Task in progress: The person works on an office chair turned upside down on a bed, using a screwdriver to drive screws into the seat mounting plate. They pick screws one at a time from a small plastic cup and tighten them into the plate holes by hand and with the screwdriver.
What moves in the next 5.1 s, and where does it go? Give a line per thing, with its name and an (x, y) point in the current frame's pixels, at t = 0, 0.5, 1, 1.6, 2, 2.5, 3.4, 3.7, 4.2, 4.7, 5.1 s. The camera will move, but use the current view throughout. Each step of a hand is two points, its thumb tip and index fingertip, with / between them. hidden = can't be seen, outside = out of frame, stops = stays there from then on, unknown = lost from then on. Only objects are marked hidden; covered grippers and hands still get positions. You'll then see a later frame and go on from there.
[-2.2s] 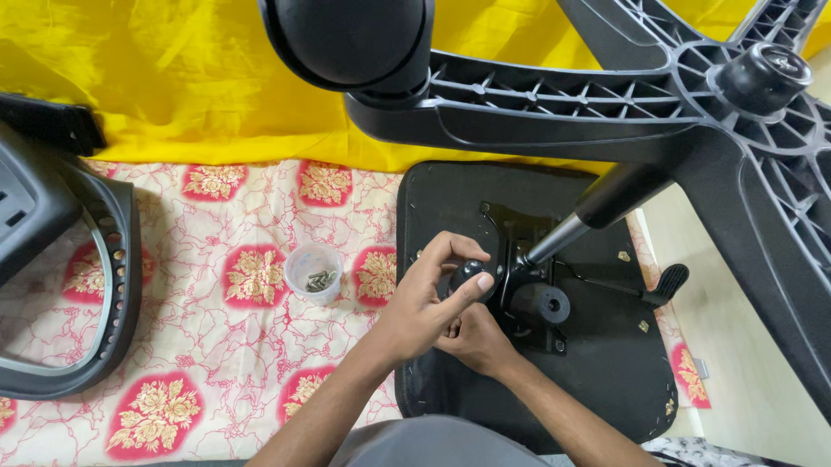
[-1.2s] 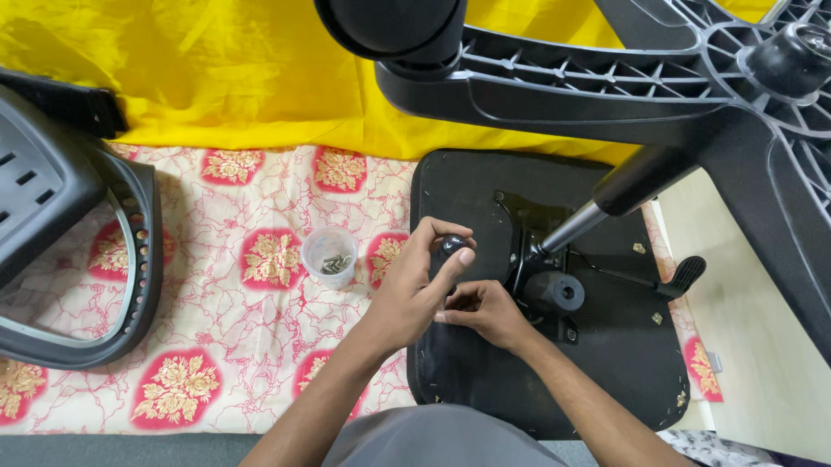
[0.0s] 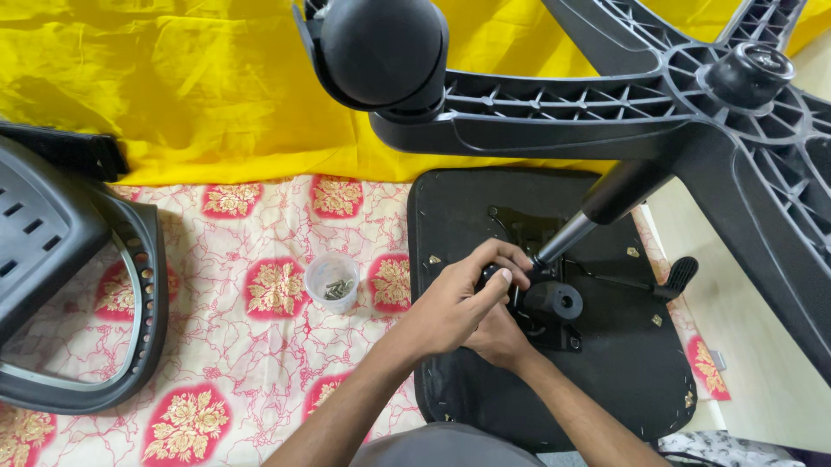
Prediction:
black-handled screwdriver: (490, 278) (483, 268) (484, 277) (486, 281) (491, 307) (463, 284) (466, 273) (470, 275) (462, 272) (472, 279) (481, 285)
left hand: (507, 274)/(519, 270) (485, 259)/(502, 265) (505, 276)/(499, 270) (487, 267)/(506, 281) (521, 315)/(505, 291) (457, 261)/(490, 265) (491, 269)/(484, 259) (470, 254)/(493, 262) (488, 266)/(474, 256) (468, 251)/(494, 265) (500, 284)/(507, 281)
right hand: (445, 331)/(446, 298) (450, 338)/(454, 329) (446, 331)/(448, 303) (448, 338)/(461, 341) (455, 327)/(453, 315) (448, 335)/(453, 329) (447, 337)/(451, 322) (444, 337)/(450, 327) (446, 338)/(450, 311) (444, 336)/(452, 327) (444, 332)/(451, 304)

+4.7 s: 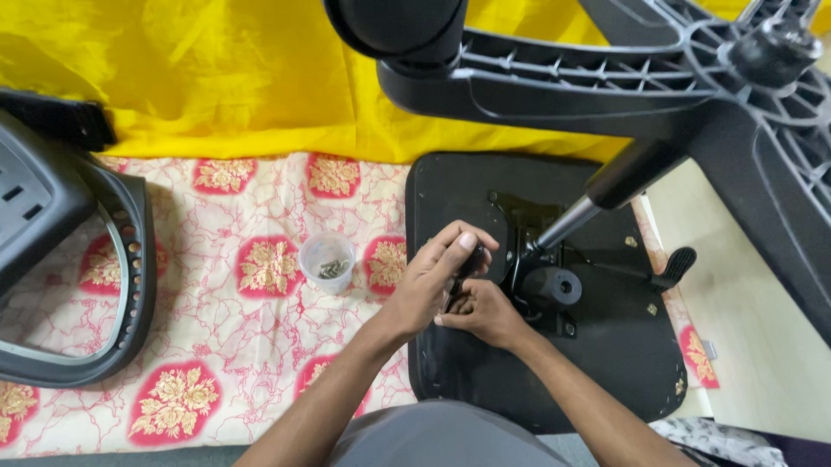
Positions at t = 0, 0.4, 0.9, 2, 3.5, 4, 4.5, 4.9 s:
black-handled screwdriver: (470, 263) (479, 270) (489, 273) (463, 256) (470, 257) (459, 271) (411, 324) (414, 319)
left hand: (467, 234)/(493, 250) (497, 270)/(505, 266) (509, 274)/(510, 266) (491, 254)/(475, 238) (484, 270)/(484, 244) (452, 328)/(454, 324) (432, 341)/(432, 313) (441, 328)/(448, 301)
right hand: (438, 322)/(446, 313) (438, 318)/(446, 290) (438, 321)/(440, 293) (437, 324)/(442, 312) (507, 229)/(490, 223) (463, 275)/(464, 256) (378, 355)/(393, 336) (376, 343)/(401, 355)

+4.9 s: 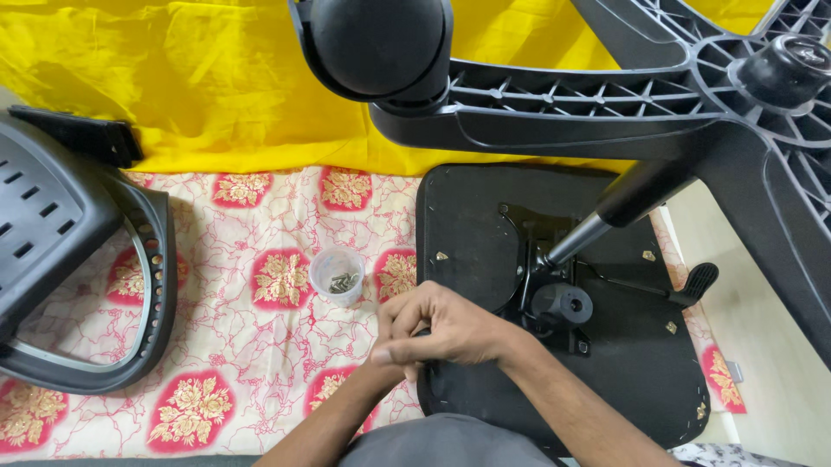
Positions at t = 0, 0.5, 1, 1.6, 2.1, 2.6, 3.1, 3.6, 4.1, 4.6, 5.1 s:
black-handled screwdriver: (421, 333) (480, 337) (487, 285) (476, 313) (513, 262) (455, 286) (458, 295) (498, 332) (486, 279) (489, 283) (476, 295)
left hand: (452, 339)/(460, 312) (454, 331)/(448, 322) (460, 331)/(457, 324) (448, 340)/(457, 325) (456, 337)/(458, 320) (450, 339)/(458, 322) (460, 328)/(460, 313) (462, 320)/(443, 322) (446, 340)/(455, 325) (456, 340)/(458, 330) (457, 339)/(452, 327)
right hand: (383, 357)/(408, 369) (469, 300)/(479, 316) (466, 262)/(492, 263) (505, 319)/(476, 316) (517, 268)/(513, 252) (482, 293)/(477, 283) (494, 279)/(485, 280) (485, 285)/(470, 297) (486, 256)/(477, 270) (473, 294)/(482, 269) (467, 315)/(466, 287)

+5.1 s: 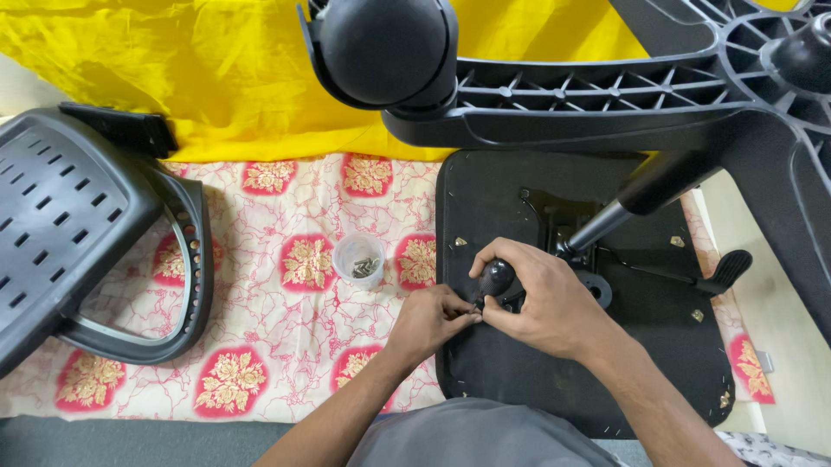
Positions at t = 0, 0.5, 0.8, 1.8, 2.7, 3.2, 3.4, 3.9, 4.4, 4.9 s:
black-handled screwdriver: (493, 280) (474, 268) (493, 270) (476, 261) (482, 260) (479, 264) (476, 254) (505, 277) (505, 274) (491, 278)
small metal screw: (476, 313) (467, 316) (470, 312) (468, 311) (461, 315) (460, 315) (461, 314) hidden hidden hidden
left hand: (476, 321)/(471, 309) (472, 324)/(468, 312) (471, 322)/(467, 312) (466, 323)/(460, 314) (489, 217)/(501, 245) (499, 255)/(508, 222) (508, 244)/(503, 253) (518, 281)/(523, 262) (502, 265)/(529, 252) (523, 277)/(492, 260)
right hand: (485, 300)/(484, 272) (468, 287)/(455, 249) (485, 287)/(495, 276) (473, 206)/(458, 251) (469, 323)/(461, 313) (460, 320)/(461, 311) (460, 321)/(456, 311) (463, 312)/(464, 291) (465, 307)/(470, 291) (460, 313)/(463, 274)

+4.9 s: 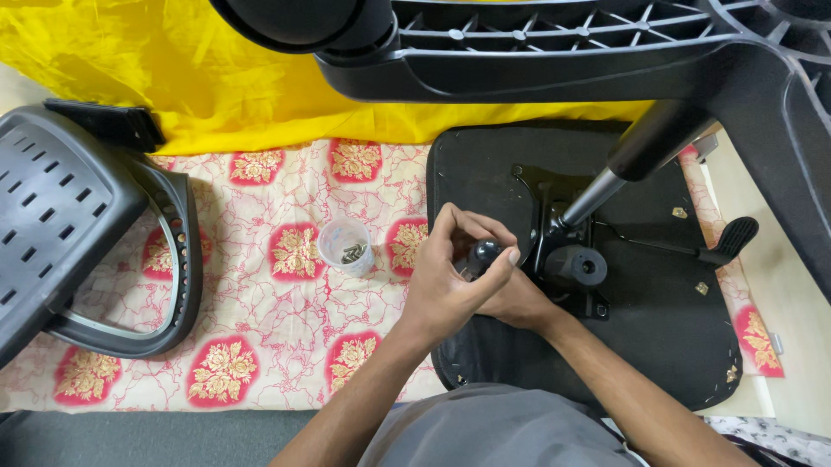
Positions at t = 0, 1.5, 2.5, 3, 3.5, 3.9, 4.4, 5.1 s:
black-handled screwdriver: (482, 257) (407, 255) (446, 270) (446, 263) (452, 253) (472, 220) (485, 238) (490, 256)
left hand: (514, 254)/(483, 239) (384, 220)/(401, 222) (451, 308)/(456, 283) (464, 308)/(456, 298) (467, 302)/(455, 290) (462, 309)/(468, 295) (459, 269)/(444, 264) (375, 246)/(375, 231)
right hand: (458, 298)/(459, 258) (468, 300)/(454, 294) (470, 305)/(464, 300) (441, 259)/(446, 237) (448, 230)/(452, 223) (491, 203)/(474, 211) (481, 233)/(467, 230) (497, 258)/(484, 253)

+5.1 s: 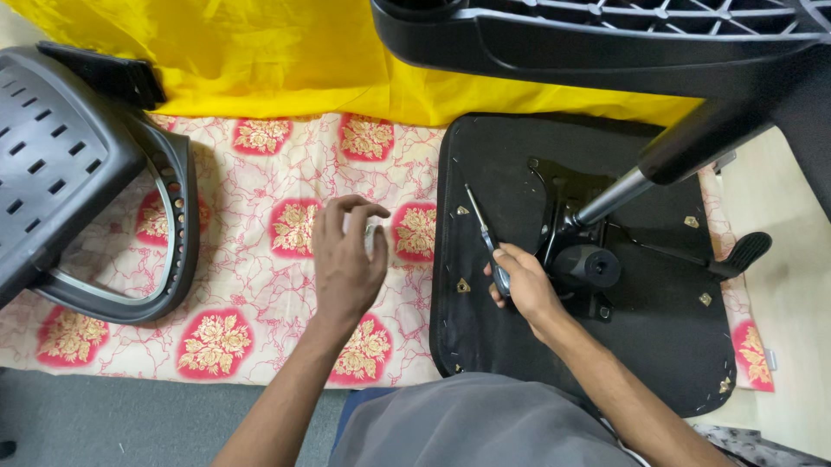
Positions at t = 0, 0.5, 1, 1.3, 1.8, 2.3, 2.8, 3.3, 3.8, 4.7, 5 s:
black-handled screwdriver: (492, 249) (506, 244) (511, 221) (490, 207) (483, 193) (487, 174) (489, 182) (479, 165) (481, 169) (516, 154) (519, 171)
left hand: (379, 228)/(380, 213) (457, 220)/(468, 206) (460, 216)/(463, 210) (463, 214)/(460, 207) (462, 214)/(463, 208) (458, 214)/(458, 206) (459, 215)/(453, 207) (454, 214)/(454, 209) (437, 154)/(453, 166) (525, 155)/(541, 137) (534, 175)/(533, 161)
right hand: (500, 251)/(486, 245) (505, 260)/(508, 235) (507, 236)/(510, 210) (486, 217)/(476, 194) (474, 207)/(482, 181) (478, 175)/(486, 164) (499, 195)/(477, 187) (458, 131)/(457, 164) (485, 114)/(475, 173) (532, 122)/(483, 134) (475, 182)/(470, 169)

